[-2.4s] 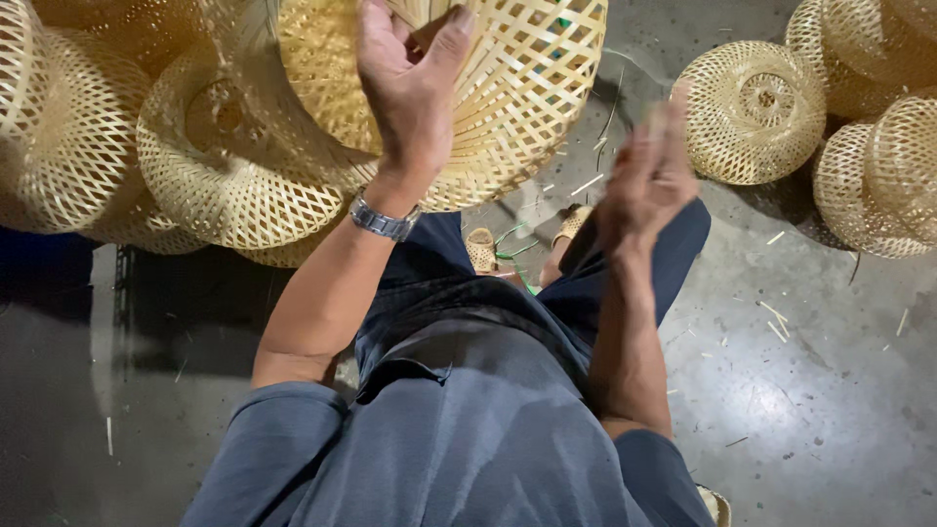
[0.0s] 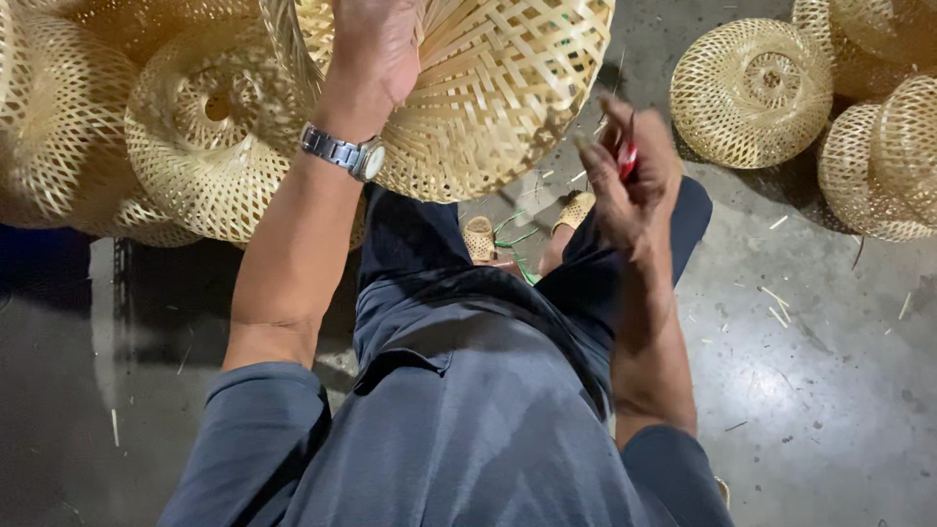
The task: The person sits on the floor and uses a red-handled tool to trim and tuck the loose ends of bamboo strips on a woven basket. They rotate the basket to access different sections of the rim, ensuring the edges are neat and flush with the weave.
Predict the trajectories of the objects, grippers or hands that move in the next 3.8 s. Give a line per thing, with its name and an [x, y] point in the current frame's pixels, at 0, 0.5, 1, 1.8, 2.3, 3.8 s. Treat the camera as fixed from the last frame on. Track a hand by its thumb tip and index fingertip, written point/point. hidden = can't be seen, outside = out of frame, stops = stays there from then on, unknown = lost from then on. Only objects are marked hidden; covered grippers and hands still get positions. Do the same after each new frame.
round woven bamboo basket: hidden hidden [452, 90] [451, 86] [486, 85] [507, 100]
knife with red band: [627, 161] [614, 151] [598, 164] [565, 167] [639, 187] [630, 186]
right hand: [578, 147]/[602, 111] [542, 182]/[584, 106] [533, 182]/[568, 125] [526, 165]/[548, 126] [593, 173]/[623, 138] [542, 201]/[602, 135]

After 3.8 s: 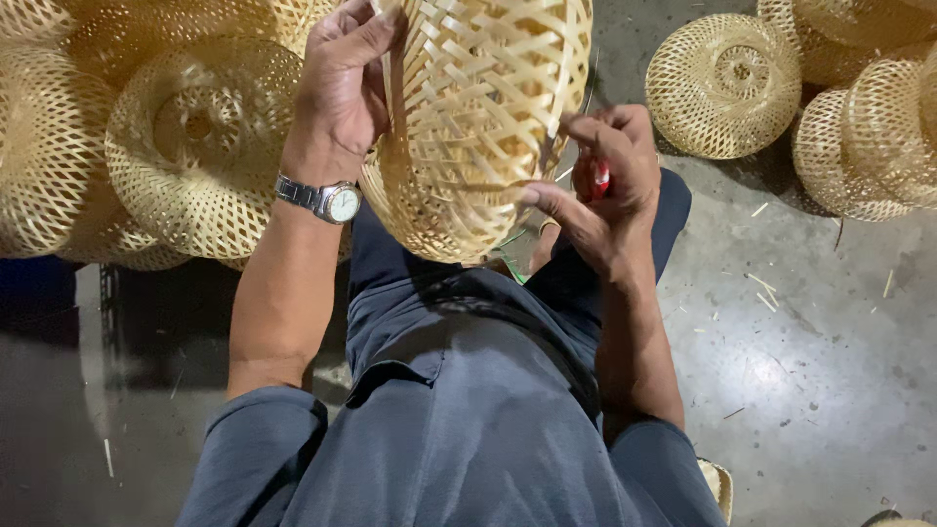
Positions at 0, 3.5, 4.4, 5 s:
round woven bamboo basket: [471, 102] [390, 63] [392, 61] [389, 70]
knife with red band: [599, 179] [529, 141] [583, 128] [556, 151]
left hand: [388, 15]/outside outside [435, 37]/outside [437, 57]/outside
right hand: [515, 199]/[568, 130] [518, 141]/[530, 117] [549, 109]/[567, 86] [536, 146]/[555, 109]

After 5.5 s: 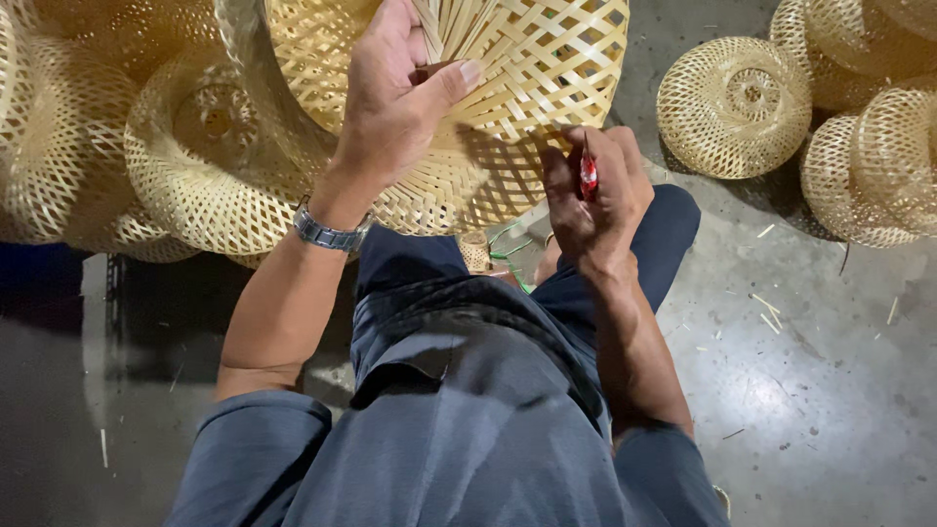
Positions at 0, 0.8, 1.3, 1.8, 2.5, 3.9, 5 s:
round woven bamboo basket: [427, 73] [421, 78] [435, 72] [428, 81] [446, 73] [414, 65] [396, 90]
knife with red band: [589, 176] [566, 177] [628, 161] [585, 159] [554, 185] [551, 211] [577, 150]
left hand: [477, 64]/[468, 2] [467, 70]/[450, 28] [469, 79]/[457, 39] [464, 91]/[459, 41] [462, 30]/[459, 3] [489, 17]/[497, 8] [488, 148]/[482, 128]
right hand: [553, 153]/[574, 129] [536, 161]/[552, 138] [586, 142]/[612, 116] [564, 150]/[588, 119] [536, 177]/[557, 150] [551, 169]/[533, 193] [542, 163]/[580, 69]

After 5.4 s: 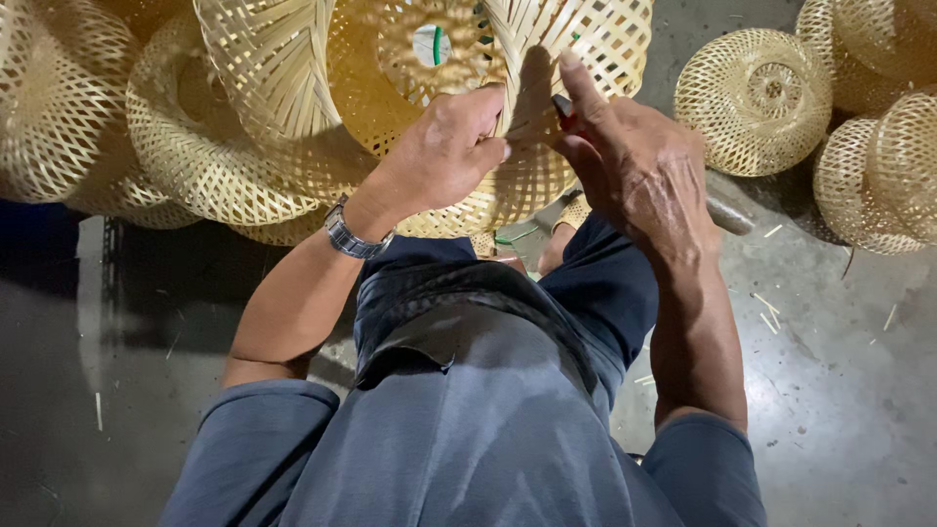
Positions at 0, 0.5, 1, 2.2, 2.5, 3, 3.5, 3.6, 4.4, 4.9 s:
round woven bamboo basket: [425, 66] [408, 120] [406, 152] [424, 165] [421, 165] [420, 166] [420, 162] [421, 162] [394, 106] [358, 67]
knife with red band: [600, 139] [560, 178] [618, 217] [528, 217] [527, 213] [551, 228] [661, 227] [635, 217] [584, 199] [554, 238]
left hand: [506, 143]/[493, 132] [459, 181]/[442, 163] [446, 209]/[450, 186] [467, 214]/[466, 217] [465, 213]/[461, 218] [464, 215]/[464, 218] [462, 214]/[475, 189] [461, 213]/[474, 186] [436, 69]/[442, 59] [461, 77]/[441, 78]
right hand: [561, 144]/[570, 59] [527, 183]/[491, 140] [605, 156]/[613, 127] [510, 227]/[512, 150] [507, 218]/[503, 150] [511, 217]/[497, 175] [664, 130]/[649, 150] [628, 155]/[612, 164] [561, 191]/[550, 183] [547, 211]/[531, 213]

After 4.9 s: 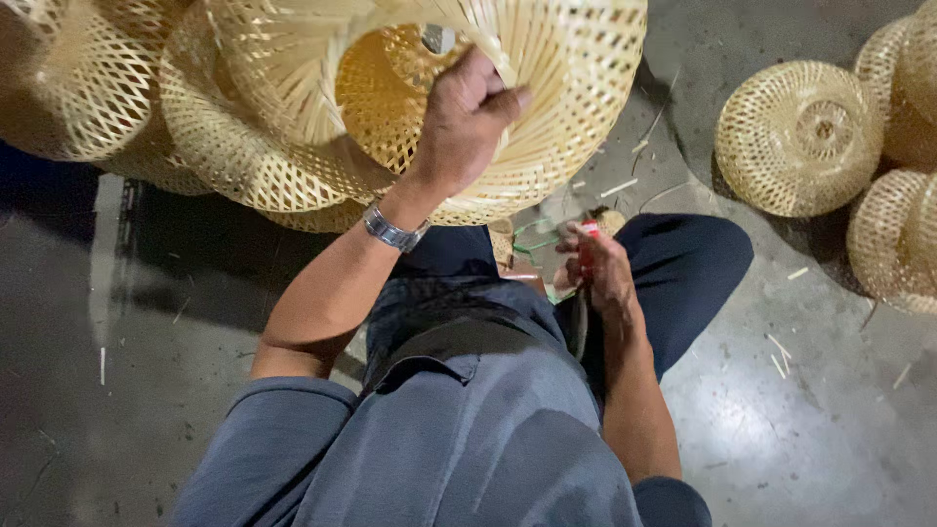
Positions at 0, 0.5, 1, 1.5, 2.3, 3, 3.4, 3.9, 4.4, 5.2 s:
round woven bamboo basket: [427, 66] [447, 33] [573, 56] [581, 141] [507, 124] [485, 133] [502, 106] [472, 102] [473, 121] [474, 120]
knife with red band: [587, 256] [574, 278] [572, 266] [600, 239] [651, 187] [638, 194] [612, 225] [660, 212] [639, 195] [616, 211]
left hand: [530, 90]/[510, 89] [548, 126]/[544, 107] [586, 214]/[586, 209] [363, 164]/[440, 168] [322, 89]/[360, 73] [532, 203]/[468, 134] [502, 166]/[449, 119] [465, 142]/[411, 106] [475, 162]/[414, 103] [476, 164]/[420, 96]
right hand: [584, 228]/[567, 227] [573, 226]/[551, 231] [593, 199]/[552, 221] [743, 196]/[706, 161] [644, 172]/[627, 166] [618, 196]/[609, 180] [570, 232]/[601, 188] [631, 186]/[641, 161] [607, 197]/[611, 151] [601, 217]/[600, 167]

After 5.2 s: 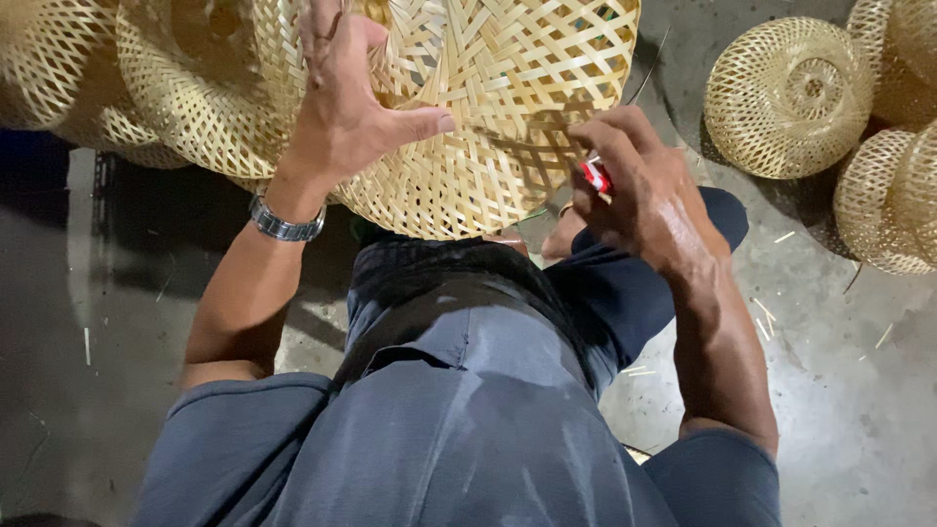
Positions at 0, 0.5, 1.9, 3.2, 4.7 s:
round woven bamboo basket: [444, 76] [441, 72] [443, 66] [450, 59] [491, 37]
knife with red band: [596, 177] [565, 177] [654, 169] [584, 175] [674, 171]
left hand: [447, 126]/[381, 48] [451, 129]/[387, 43] [441, 117]/[384, 62] [464, 124]/[396, 54] [467, 50]/outside
right hand: [580, 183]/[578, 128] [555, 192]/[566, 136] [602, 146]/[621, 115] [567, 180]/[594, 139] [609, 158]/[640, 121]

